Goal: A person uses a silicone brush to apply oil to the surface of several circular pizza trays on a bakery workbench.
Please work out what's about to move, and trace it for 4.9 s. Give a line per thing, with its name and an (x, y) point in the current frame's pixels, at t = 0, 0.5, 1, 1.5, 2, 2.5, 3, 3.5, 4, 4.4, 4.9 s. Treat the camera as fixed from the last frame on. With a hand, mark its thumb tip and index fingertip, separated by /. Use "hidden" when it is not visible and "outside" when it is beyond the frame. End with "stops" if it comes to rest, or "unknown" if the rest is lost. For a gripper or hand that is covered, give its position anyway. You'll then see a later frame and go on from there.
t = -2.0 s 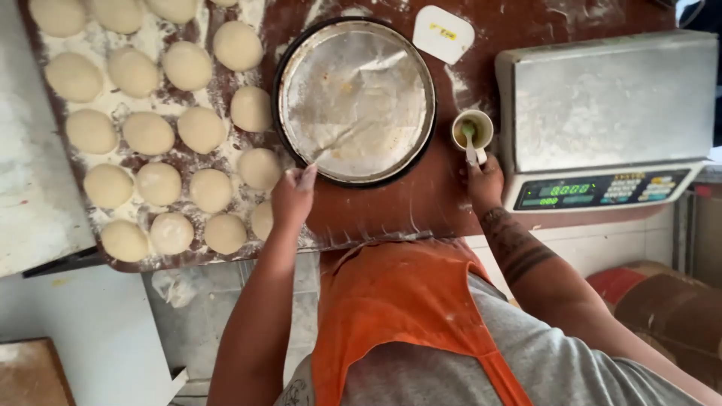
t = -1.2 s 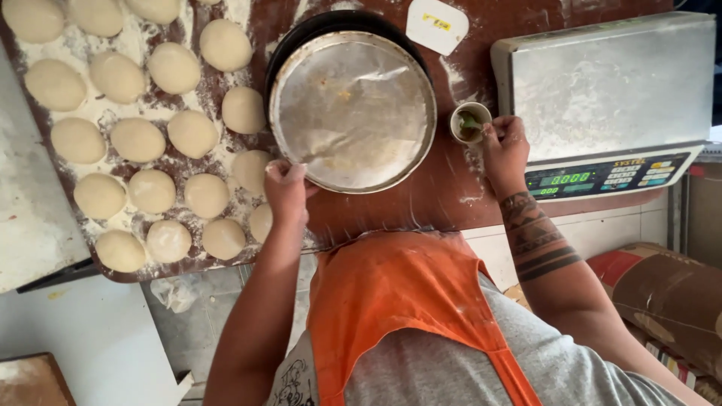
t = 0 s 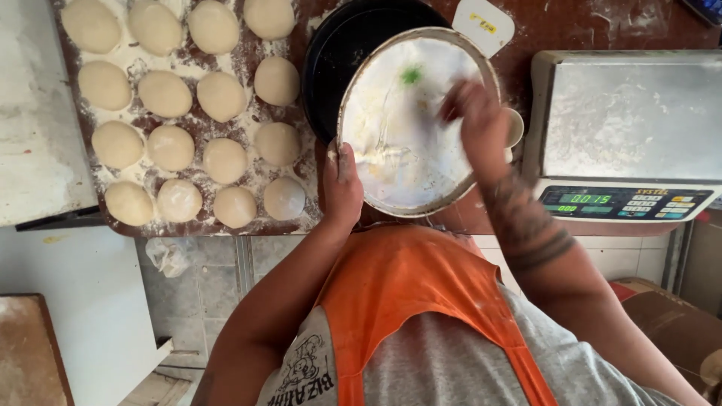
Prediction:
silver round pizza tray: (417, 122) (407, 123) (406, 118) (429, 133) (445, 135) (427, 136) (411, 171) (409, 158) (454, 136) (551, 124) (634, 115)
green silicone brush with clear handle: (432, 86) (482, 78) (410, 143) (500, 85) (514, 89) (433, 178) (478, 120) (457, 249) (499, 240) outside (715, 162)
left hand: (341, 142)/(336, 134) (328, 147)/(326, 138) (328, 153)/(337, 183) (369, 165)/(368, 151) (387, 177)/(389, 168) (361, 193)/(356, 182) (336, 216)/(342, 211) (322, 217)/(322, 197) (397, 200)/(389, 187) (483, 155)/(484, 153) (495, 150)/(487, 161)
right hand: (456, 92)/(450, 94) (519, 74)/(509, 73) (443, 147)/(425, 160) (527, 101)/(512, 94) (551, 94)/(531, 98) (448, 196)/(442, 191) (506, 121)/(497, 125) (455, 253)/(458, 243) (514, 244)/(506, 243) outside outside

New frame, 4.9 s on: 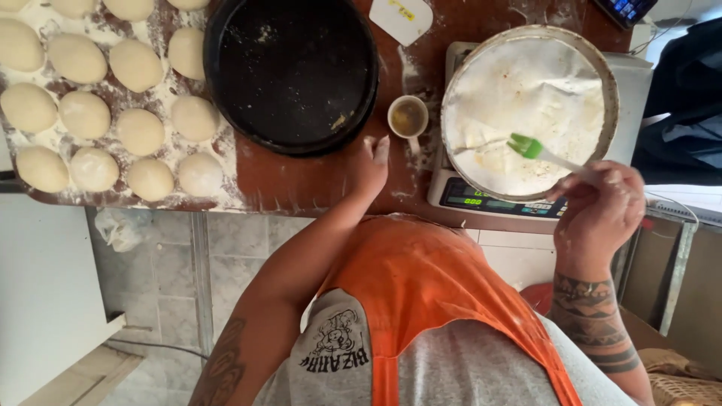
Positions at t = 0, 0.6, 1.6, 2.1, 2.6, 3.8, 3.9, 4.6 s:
black round pizza tray: (291, 70) (291, 67) (159, 172) (188, 312) (186, 230) (220, 110) (235, 99) (279, 96)
green silicone brush with clear handle: (555, 160) (395, 131) (417, 125) (409, 109) (386, 113) (405, 118) (408, 122) (414, 125)
left hand: (385, 138)/(384, 149) (253, 131)/(246, 146) (81, 217)/(72, 201) (208, 332)/(194, 336) (181, 250)/(181, 252) (127, 153)/(145, 139) (151, 148)/(171, 134) (201, 145)/(213, 130)
right hand: (607, 174)/(592, 170) (408, 139)/(400, 127) (442, 135)/(436, 128) (436, 119)/(430, 110) (409, 123)/(411, 113) (405, 116)/(409, 114) (418, 129)/(416, 117) (453, 131)/(446, 122)

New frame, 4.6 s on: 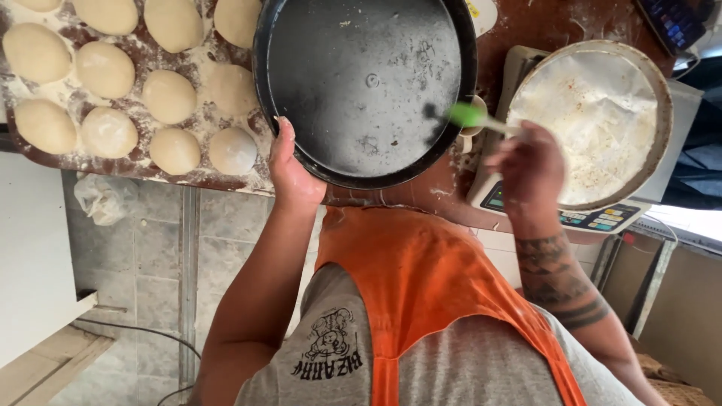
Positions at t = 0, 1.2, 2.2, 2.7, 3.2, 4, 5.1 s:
black round pizza tray: (365, 77) (398, 110) (418, 106) (376, 88) (387, 97) (339, 92) (387, 94)
green silicone brush with clear handle: (492, 124) (470, 32) (359, 130) (453, 121) (387, 141) (477, 113) (439, 103)
left hand: (280, 120)/(292, 105) (319, 136)/(321, 131) (334, 133)/(339, 127) (289, 130)/(295, 123) (302, 138)/(307, 145) (261, 128)/(270, 120) (310, 137)/(315, 138)
right hand: (536, 135)/(527, 125) (503, 52)/(484, 52) (396, 136)/(389, 126) (461, 147)/(455, 144) (421, 181)/(420, 174) (482, 117)/(484, 115) (469, 105)/(450, 119)

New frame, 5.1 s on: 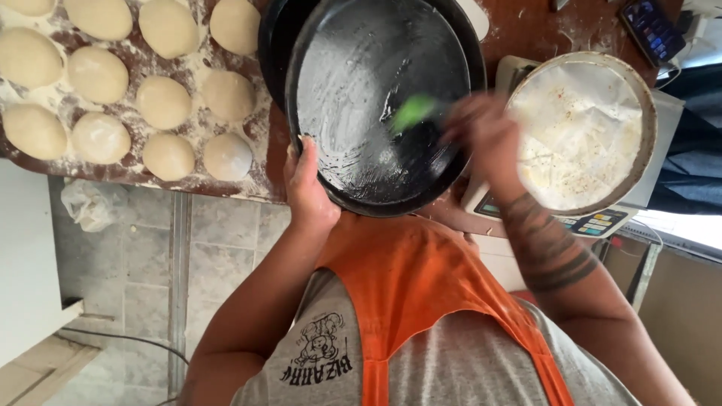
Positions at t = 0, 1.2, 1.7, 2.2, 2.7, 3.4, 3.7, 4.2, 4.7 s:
black round pizza tray: (386, 99) (425, 88) (428, 103) (394, 87) (406, 91) (577, 138) (592, 145) (585, 147) (585, 147)
black round pizza tray: (276, 47) (276, 47) (276, 47) (276, 47) (276, 47) (276, 47) (276, 47) (276, 47) (360, 46)
green silicone brush with clear handle: (438, 109) (366, 101) (496, 24) (461, 111) (432, 186) (701, 173) (683, 182) (555, 150) (511, 140)
left hand: (309, 142)/(313, 143) (334, 124)/(339, 138) (333, 128)/(340, 131) (311, 128)/(323, 122) (308, 123)/(313, 124) (511, 118)/(499, 124) (544, 150)/(507, 153) (380, 143)/(371, 151) (281, 89)/(274, 109)
right hand: (468, 111)/(449, 125) (417, 96)/(395, 112) (504, 41)/(497, 31) (478, 115)/(479, 116) (473, 168)/(445, 167) outside outside/(710, 203) (603, 158)/(582, 155) (550, 147)/(533, 146)

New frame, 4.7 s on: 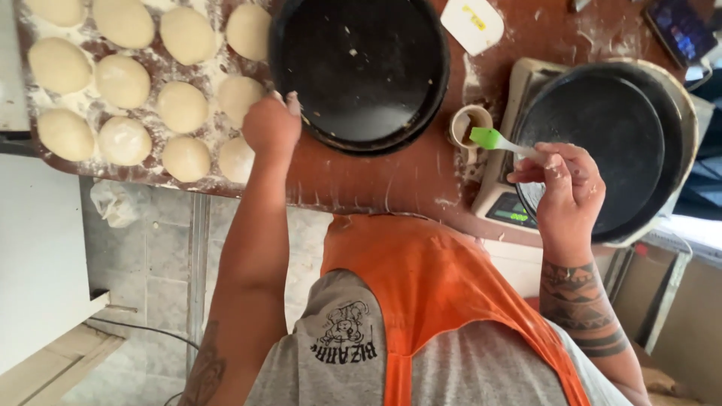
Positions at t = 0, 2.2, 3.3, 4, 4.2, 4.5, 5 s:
black round pizza tray: (358, 59) (119, 225) (379, 90) (391, 100) (388, 106) (388, 119) (382, 122)
green silicone brush with clear handle: (513, 148) (470, 124) (471, 144) (451, 151) (407, 175) (338, 132) (337, 147)
left hand: (291, 96)/(285, 115) (49, 301)/(43, 289) (288, 133)/(276, 117) (311, 136)/(303, 129) (308, 139)/(299, 130) (312, 131)/(306, 127) (307, 146)/(304, 137)
right hand: (553, 156)/(536, 154) (481, 120)/(489, 129) (487, 162)/(473, 152) (476, 173)/(465, 157) (419, 175)/(414, 175) (367, 144)/(356, 151) (369, 147)/(354, 153)

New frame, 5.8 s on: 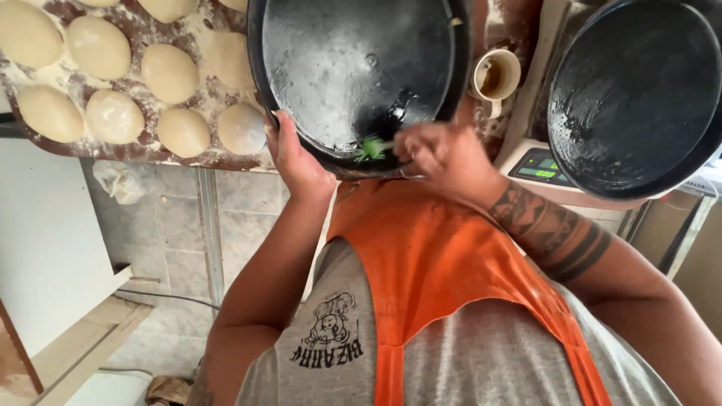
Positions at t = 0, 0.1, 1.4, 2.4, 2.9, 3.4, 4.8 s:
black round pizza tray: (361, 65) (360, 65) (342, 57) (382, 63) (414, 79) (384, 68) (422, 74)
green silicone brush with clear handle: (387, 145) (448, 78) (503, 90) (502, 98) (462, 5) (473, 83) (398, 117)
left hand: (279, 112)/(270, 102) (279, 110)/(272, 98) (265, 114)/(263, 107) (295, 92)/(291, 85) (325, 116)/(321, 95) (300, 118)/(300, 99) (326, 105)/(326, 96)
right hand: (409, 148)/(402, 151) (467, 90)/(453, 91) (508, 105)/(507, 92) (529, 125)/(516, 114) (480, 36)/(465, 25) (502, 70)/(493, 64) (449, 104)/(411, 103)

